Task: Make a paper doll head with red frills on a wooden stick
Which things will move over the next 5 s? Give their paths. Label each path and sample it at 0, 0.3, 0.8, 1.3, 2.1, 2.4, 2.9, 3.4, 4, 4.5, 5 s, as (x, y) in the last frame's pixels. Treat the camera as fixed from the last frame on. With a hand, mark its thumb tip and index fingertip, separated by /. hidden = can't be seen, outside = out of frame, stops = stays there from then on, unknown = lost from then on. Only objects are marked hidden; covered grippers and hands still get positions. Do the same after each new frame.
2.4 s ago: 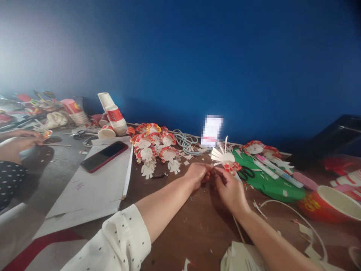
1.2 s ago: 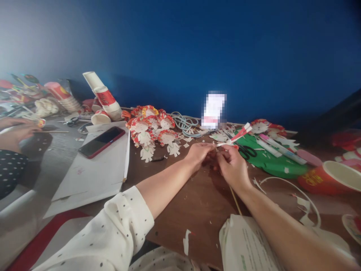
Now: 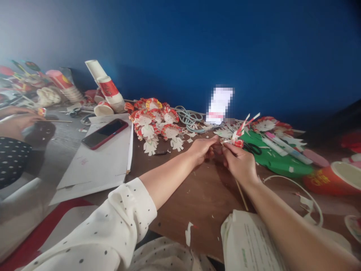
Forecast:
paper doll head with red frills and white strips: (237, 136) (240, 135) (236, 137) (236, 136) (238, 134) (235, 136) (233, 139) (230, 138) stops
right hand: (223, 147)/(218, 144) (224, 147)/(219, 143) (221, 149)/(217, 144) (220, 149)/(217, 145) (224, 147)/(220, 143) (222, 149)/(217, 144) (220, 150)/(216, 143) (220, 149)/(214, 148) (222, 148)/(218, 144) (219, 148)/(217, 153) (219, 148)/(219, 150)

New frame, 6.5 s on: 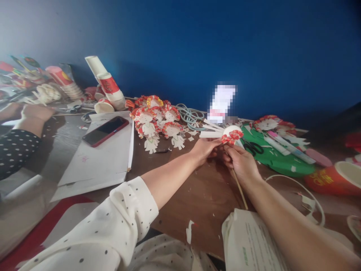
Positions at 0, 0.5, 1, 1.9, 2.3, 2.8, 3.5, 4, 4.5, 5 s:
thin wooden stick: (236, 178) (241, 176) (236, 180) (236, 173) stops
paper doll head with red frills and white strips: (230, 134) (235, 134) (228, 135) (236, 139) (245, 134) (242, 135) (241, 138) (243, 140) (244, 140) (237, 138)
left hand: (226, 139)/(225, 143) (212, 136)/(213, 139) (214, 138)/(214, 140) (217, 139)/(220, 143) (220, 140)/(221, 143) (224, 138)/(221, 143) (222, 139)/(221, 142) (226, 139)/(223, 143) stops
right hand: (222, 145)/(224, 149) (228, 141)/(230, 147) (223, 151)/(225, 149) (222, 146)/(221, 140) (223, 144)/(223, 139) (222, 144)/(221, 138) (223, 145)/(222, 138) (223, 144)/(220, 139) (223, 145)/(219, 141) (226, 141)/(222, 141)

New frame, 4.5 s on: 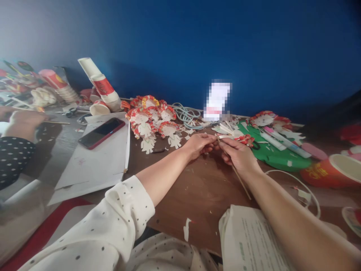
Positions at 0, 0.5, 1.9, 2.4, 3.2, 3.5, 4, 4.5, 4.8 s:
thin wooden stick: (234, 168) (233, 169) (230, 171) (229, 170) (230, 172) (230, 173) (231, 175) (235, 173) (236, 174)
paper doll head with red frills and white strips: (239, 137) (232, 134) (235, 137) (230, 134) (233, 136) (236, 136) (236, 135) (236, 133) (236, 133)
left hand: (220, 136)/(218, 140) (222, 136)/(218, 140) (217, 134)/(213, 138) (219, 134)/(213, 138) (220, 134)/(213, 139) (220, 134)/(210, 139) (222, 136)/(211, 140) (223, 133)/(217, 139) (224, 133)/(216, 139)
right hand: (218, 142)/(215, 139) (221, 138)/(217, 139) (216, 141)/(214, 139) (214, 141)/(213, 138) (215, 139)/(213, 140) (216, 140)/(213, 142) (219, 141)/(216, 143) (224, 137)/(219, 140) (224, 137)/(219, 141)

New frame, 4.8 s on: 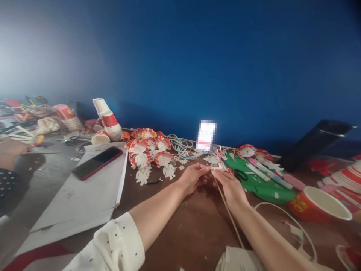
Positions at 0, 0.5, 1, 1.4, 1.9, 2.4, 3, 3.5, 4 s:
right hand: (213, 170)/(210, 173) (211, 173)/(208, 175) (211, 178)/(207, 172) (213, 169)/(210, 171) (213, 169)/(210, 170) (212, 170)/(209, 173) stops

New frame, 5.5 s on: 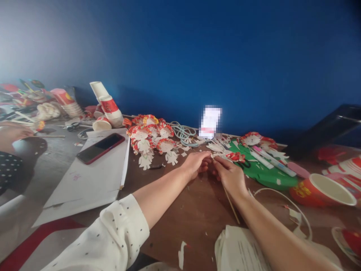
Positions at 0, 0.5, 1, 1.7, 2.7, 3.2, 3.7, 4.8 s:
left hand: (212, 152)/(212, 157) (214, 156)/(212, 158) (217, 157)/(215, 161) stops

